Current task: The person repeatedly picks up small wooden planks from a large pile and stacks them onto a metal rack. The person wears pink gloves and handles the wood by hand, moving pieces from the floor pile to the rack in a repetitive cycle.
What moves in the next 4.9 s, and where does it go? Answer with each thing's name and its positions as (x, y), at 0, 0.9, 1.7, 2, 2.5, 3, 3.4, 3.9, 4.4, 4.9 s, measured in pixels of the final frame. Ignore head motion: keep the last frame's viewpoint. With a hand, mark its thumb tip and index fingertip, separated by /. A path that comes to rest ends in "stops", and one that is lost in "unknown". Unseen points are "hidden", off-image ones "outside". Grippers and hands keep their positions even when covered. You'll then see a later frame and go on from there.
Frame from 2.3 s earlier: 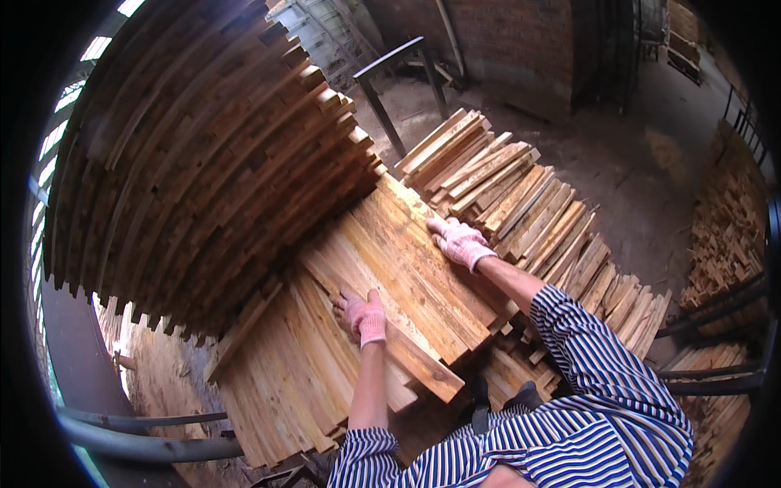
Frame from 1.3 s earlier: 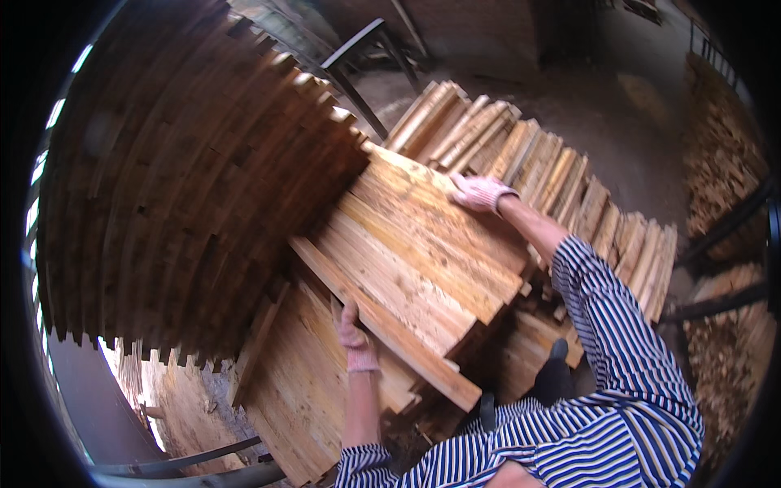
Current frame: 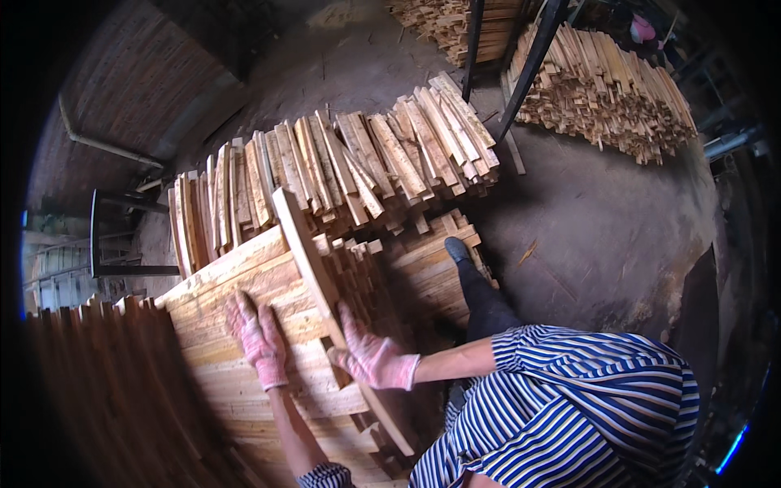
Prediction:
long wooden plank: (336, 315) (442, 162) (412, 155) (420, 165) (406, 206) (407, 206) (412, 181) (287, 127) (81, 357) (148, 386)
bunch of orange-toned wooden planks: hidden (416, 140) (396, 144) (407, 150) (394, 172) (387, 173) (389, 156) (272, 144) (100, 410) outside
narrow wooden plank: hidden hidden hidden hidden (427, 136) (412, 132) (411, 121) (296, 109) (71, 322) (139, 365)
left hand: (267, 303)/(237, 288) (418, 230)/(419, 231) (416, 185)/(416, 188) (423, 195)/(425, 199) (398, 203)/(405, 206) (403, 209)/(414, 212) (400, 180)/(411, 181) (332, 138)/(329, 135) (133, 399)/(119, 381) (217, 478)/(199, 477)
right hand: (332, 351)/(347, 301) (445, 190)/(460, 185) (414, 176)/(425, 174) (426, 183)/(428, 181) (421, 197)/(430, 202) (419, 161)/(427, 146) (446, 136)/(441, 131) (395, 158)/(374, 121) (203, 376)/(159, 354) (213, 387)/(175, 363)

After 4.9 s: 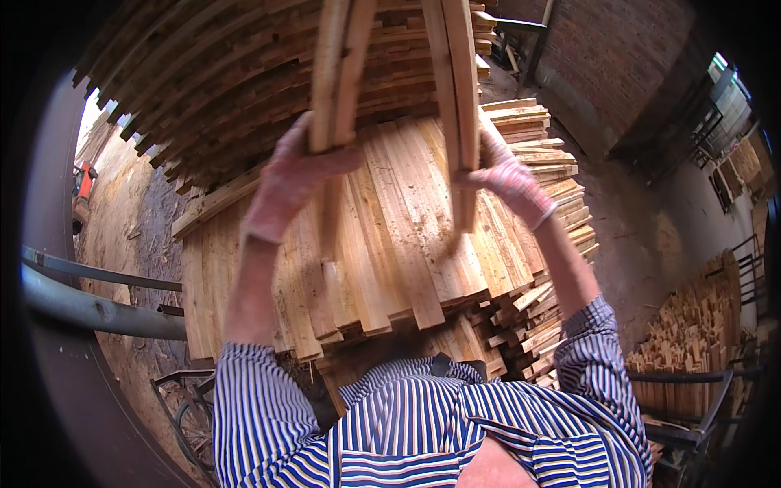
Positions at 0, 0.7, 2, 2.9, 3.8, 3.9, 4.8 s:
long wooden plank: (447, 98) (389, 176) (403, 135) stops
bunch of orange-toned wooden planks: (338, 91) (280, 294) (257, 301) (316, 298) hidden hidden hidden
narrow wooden plank: (465, 91) (413, 172) (410, 129) stops
pair of pale wooden planks: hidden hidden hidden (535, 287) (535, 287) (535, 287) (572, 333)
left hand: (362, 161)/(344, 127) (271, 298)/(269, 252) (287, 318)/(282, 280) (287, 287)/(288, 233) (516, 308)/(508, 294) (521, 294)/(513, 279) (568, 291)/(551, 308)
right hand: (457, 182)/(460, 133) (445, 186)/(428, 152) (368, 316)/(344, 276) (343, 294)/(336, 267) (506, 379)/(507, 379) (514, 356)/(519, 358) (582, 343)/(565, 344)

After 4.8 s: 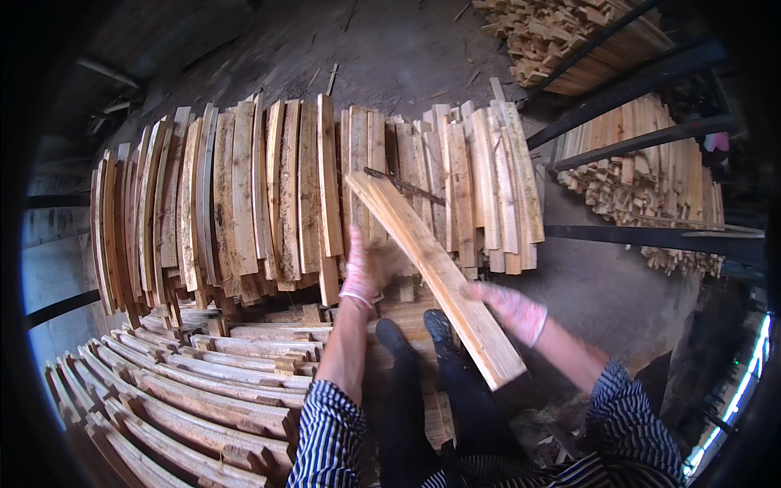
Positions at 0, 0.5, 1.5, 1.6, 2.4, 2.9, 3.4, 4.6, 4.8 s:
pair of pale wooden planks: (433, 271) (444, 329) outside outside outside outside outside stops
left hand: (348, 230)/(374, 239) (410, 277)/(445, 274) outside outside outside outside outside (465, 221)/(469, 227) (451, 219)/(464, 227)
right hand: (463, 291)/(447, 294) (480, 421)/(493, 341) outside outside outside outside (468, 393)/(475, 364) (492, 224)/(518, 216) (488, 227)/(495, 224)

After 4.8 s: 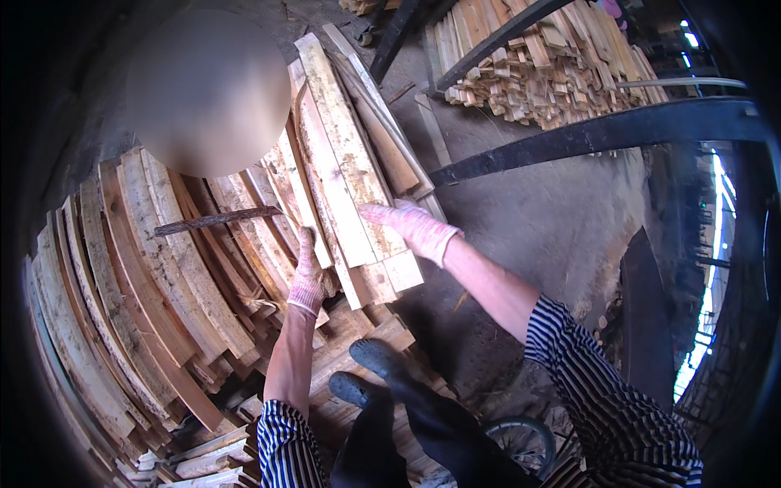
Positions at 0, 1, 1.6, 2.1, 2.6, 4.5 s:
pair of slim light planks: (305, 201) (380, 456) (335, 470) hidden hidden hidden
pair of pinkish wooden planks: (336, 183) (412, 405) (373, 412) hidden hidden hidden
rough yellowish wooden plank: (354, 159) (444, 384) (396, 384) hidden hidden hidden
left hand: (297, 231)/(331, 228) (402, 456)/(414, 429) outside/(371, 456) unknown
right hand: (357, 215)/(372, 202) (451, 417)/(419, 397) (421, 434)/(378, 378) unknown

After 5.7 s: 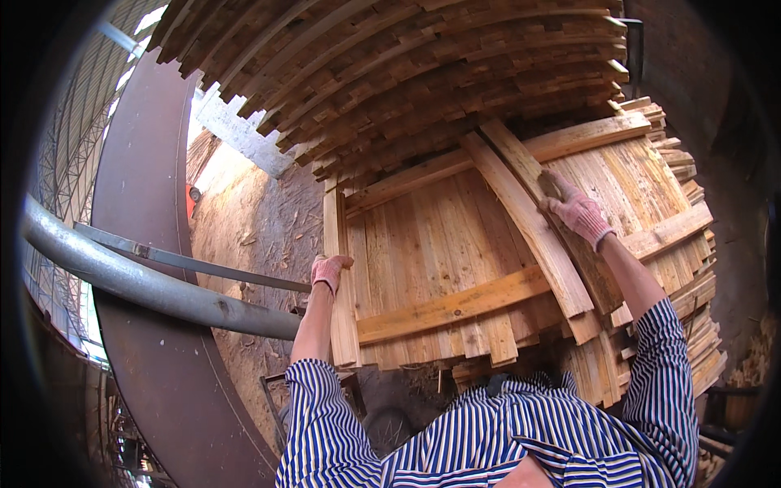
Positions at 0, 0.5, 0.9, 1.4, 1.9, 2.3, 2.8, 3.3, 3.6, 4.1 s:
pair of pinkish wooden planks: (531, 226) (528, 220) (536, 219) (496, 233) (533, 228) (431, 248) (376, 270) stops
rough yellowish wooden plank: (552, 207) (557, 206) (557, 206) (557, 206) (557, 206) (557, 206) (557, 206) (423, 252) (380, 274) (364, 286)
left hand: (353, 262)/(340, 261) (349, 255)/(339, 256) (354, 253)/(338, 250) (352, 255)/(335, 254) (357, 252)/(340, 250) (349, 247)/(339, 246) (340, 244)/(341, 246) (340, 242)/(343, 245) (344, 251)/(344, 249) (318, 246)/(324, 244)
right hand: (544, 202)/(548, 169) (515, 229)/(523, 188) (518, 218)/(516, 191) (468, 239)/(470, 213) (519, 230)/(514, 194) (400, 246)/(402, 210) (479, 196)/(485, 157) (417, 236)/(424, 201) (376, 245)/(392, 221) (354, 261)/(359, 236)

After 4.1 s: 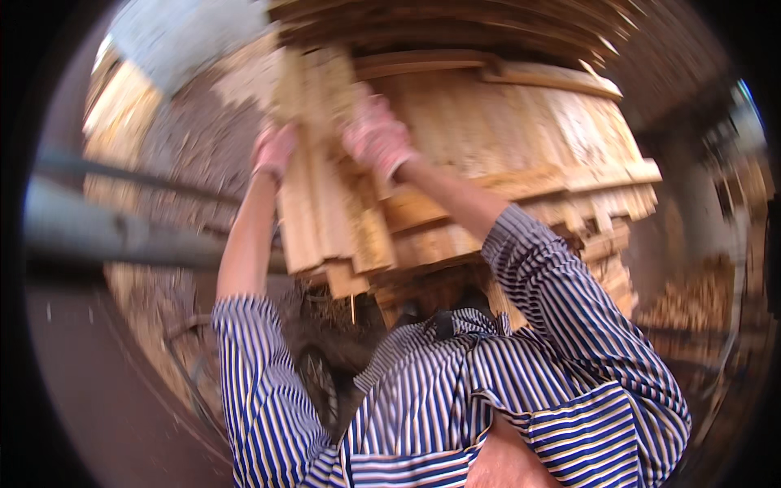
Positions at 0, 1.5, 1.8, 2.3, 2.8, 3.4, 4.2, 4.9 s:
bundle of knotty wooden planks: hidden (598, 211) (598, 211) (599, 216) (605, 236) (593, 238) (593, 231) (588, 254)
left hand: (258, 129)/(262, 129) (597, 231)/(581, 230) (585, 202)/(568, 205) (599, 226)/(585, 222) (605, 241)/(595, 240) (607, 224)/(604, 210) (607, 242)/(598, 226) (609, 256)/(593, 251)
right hand: (330, 136)/(338, 107) (612, 279)/(611, 280) (598, 265)/(597, 268) (607, 221)/(602, 235) (608, 250)/(601, 249) (600, 244)/(594, 254) (603, 244)/(595, 252) (604, 265)/(594, 266)

